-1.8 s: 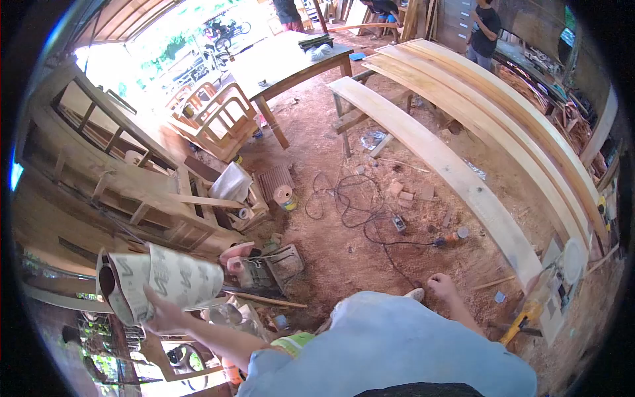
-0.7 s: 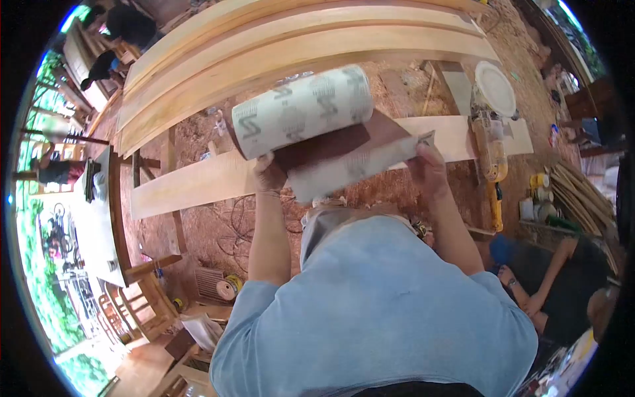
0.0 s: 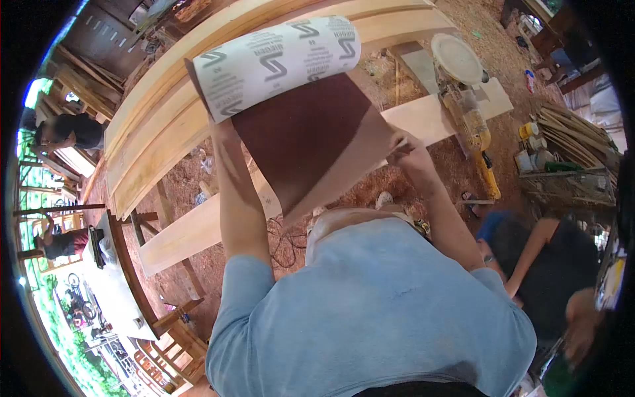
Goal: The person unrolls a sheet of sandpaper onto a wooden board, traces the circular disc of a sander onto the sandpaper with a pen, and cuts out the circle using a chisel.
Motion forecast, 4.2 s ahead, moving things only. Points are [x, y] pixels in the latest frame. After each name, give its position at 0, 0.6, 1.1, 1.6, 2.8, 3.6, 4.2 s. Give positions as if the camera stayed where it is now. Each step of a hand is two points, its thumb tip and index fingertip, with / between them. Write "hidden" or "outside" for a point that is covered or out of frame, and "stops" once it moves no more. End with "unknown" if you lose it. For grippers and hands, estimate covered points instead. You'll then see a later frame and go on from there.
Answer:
sandpaper sheet with printed white backing: [293, 99] [284, 120] [249, 67] [203, 46] [173, 201] [280, 188] [294, 183]
left hand: [224, 92]/[226, 82] [223, 78]/[232, 59] [143, 126]/[142, 98] [89, 169]/[89, 182] [123, 332]/[133, 331] [192, 278]/[182, 270] [186, 250]/[192, 250]
right hand: [389, 158]/[383, 135] [319, 147]/[342, 104] [350, 35]/[355, 39] outside [249, 197]/[251, 205] [419, 136]/[419, 135] [408, 175]/[409, 174]

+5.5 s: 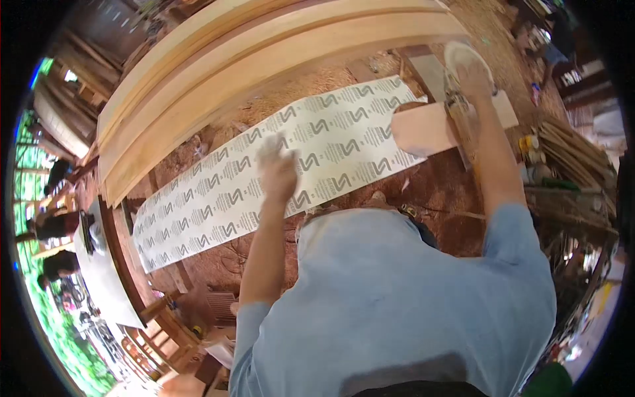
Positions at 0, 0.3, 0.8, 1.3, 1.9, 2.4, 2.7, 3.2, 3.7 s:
left hand: [295, 151]/[291, 152] [337, 151]/[328, 152] [303, 163]/[303, 165] [273, 161]/[269, 162] [256, 157]/[253, 162] [255, 160]/[253, 164] stops
right hand: [457, 61]/[473, 55] [458, 64]/[473, 57] [461, 64]/[469, 54] [458, 101]/[478, 83] [478, 119]/[487, 126] stops

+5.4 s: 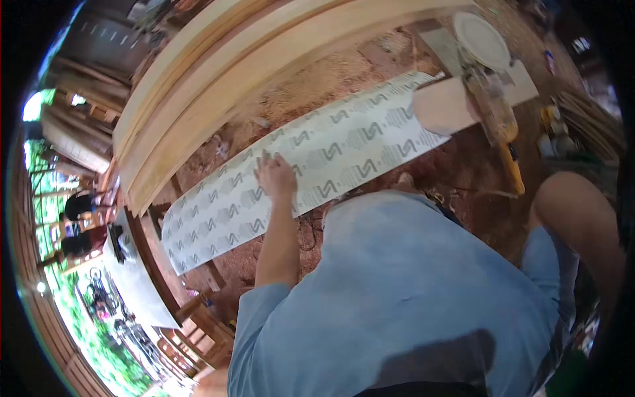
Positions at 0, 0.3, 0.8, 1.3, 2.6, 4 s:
left hand: [278, 152]/[279, 159] [277, 152]/[278, 160] [290, 164]/[288, 162] [303, 170]/[299, 174] [332, 80]/[313, 77] [422, 141]/[410, 141]

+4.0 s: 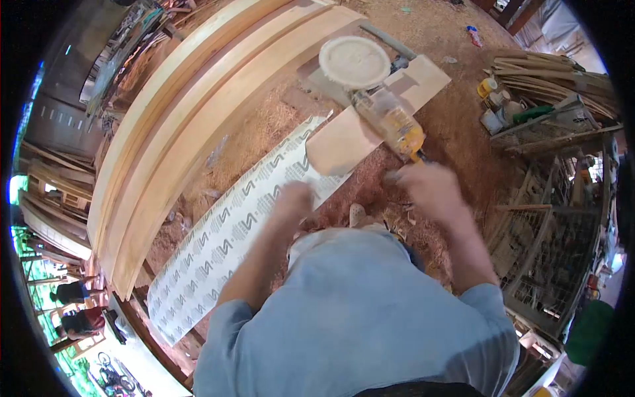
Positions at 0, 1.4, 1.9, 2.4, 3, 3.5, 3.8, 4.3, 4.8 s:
yellow disc sander: [392, 117] [392, 117] [392, 117] [378, 131] [368, 150] [334, 207] [334, 216] [315, 240] [303, 239]
white pen: [395, 177] [378, 166] hidden hidden [432, 192] [404, 189] [403, 200] [394, 256] [372, 250]
left hand: [312, 192]/[303, 195] [327, 163]/[324, 181] unknown
right hand: [408, 181]/[402, 173] [358, 166]/[349, 169] unknown

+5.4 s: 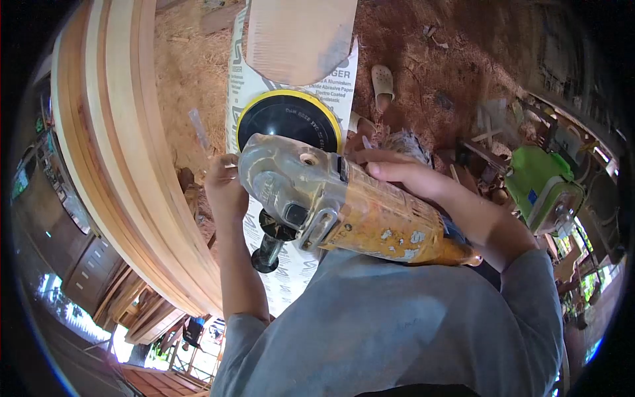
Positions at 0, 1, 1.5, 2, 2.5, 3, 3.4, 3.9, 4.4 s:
yellow disc sander: [342, 203] [339, 194] [337, 179] [409, 140] [396, 117] [406, 121] [404, 120] [403, 115] [390, 113]
white pen: [368, 146] [337, 189] [310, 227] hidden hidden hidden hidden hidden hidden
left hand: [251, 162]/[243, 157] [224, 133]/[234, 143] [193, 158]/[227, 133] [254, 63]/[249, 69] [249, 3]/[253, 5] [245, 6]/[231, 23] outside/[251, 2] outside outside
right hand: [365, 163]/[349, 163] [377, 266]/[329, 194] [351, 292]/[314, 213] [463, 212]/[407, 144] [466, 188]/[422, 126] [474, 197]/[421, 111] [464, 192]/[417, 116] [468, 195]/[427, 126] [461, 196]/[420, 119]

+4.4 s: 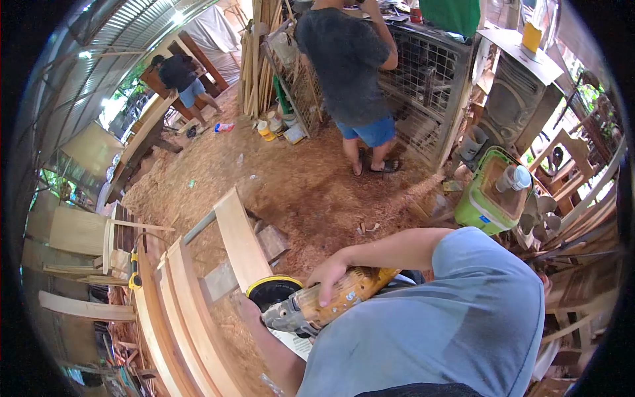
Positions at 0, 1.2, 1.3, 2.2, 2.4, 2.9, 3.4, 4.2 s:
yellow disc sander: [317, 303] [319, 319] [320, 331] [313, 343] [312, 344] [312, 342] [314, 340] [304, 317]
left hand: [241, 288]/[242, 291] [262, 341]/[275, 348] [268, 350]/[279, 359] [271, 348]/[273, 355] [270, 348]/[274, 356] [270, 341]/[273, 356] [268, 340]/[275, 350] [273, 342]/[272, 336]
right hand: [326, 305]/[311, 296] [300, 302]/[308, 318] [301, 313]/[309, 327] [299, 325]/[308, 337] [297, 328]/[307, 339] [295, 323]/[304, 334] [295, 324]/[299, 335] [367, 305]/[349, 282]

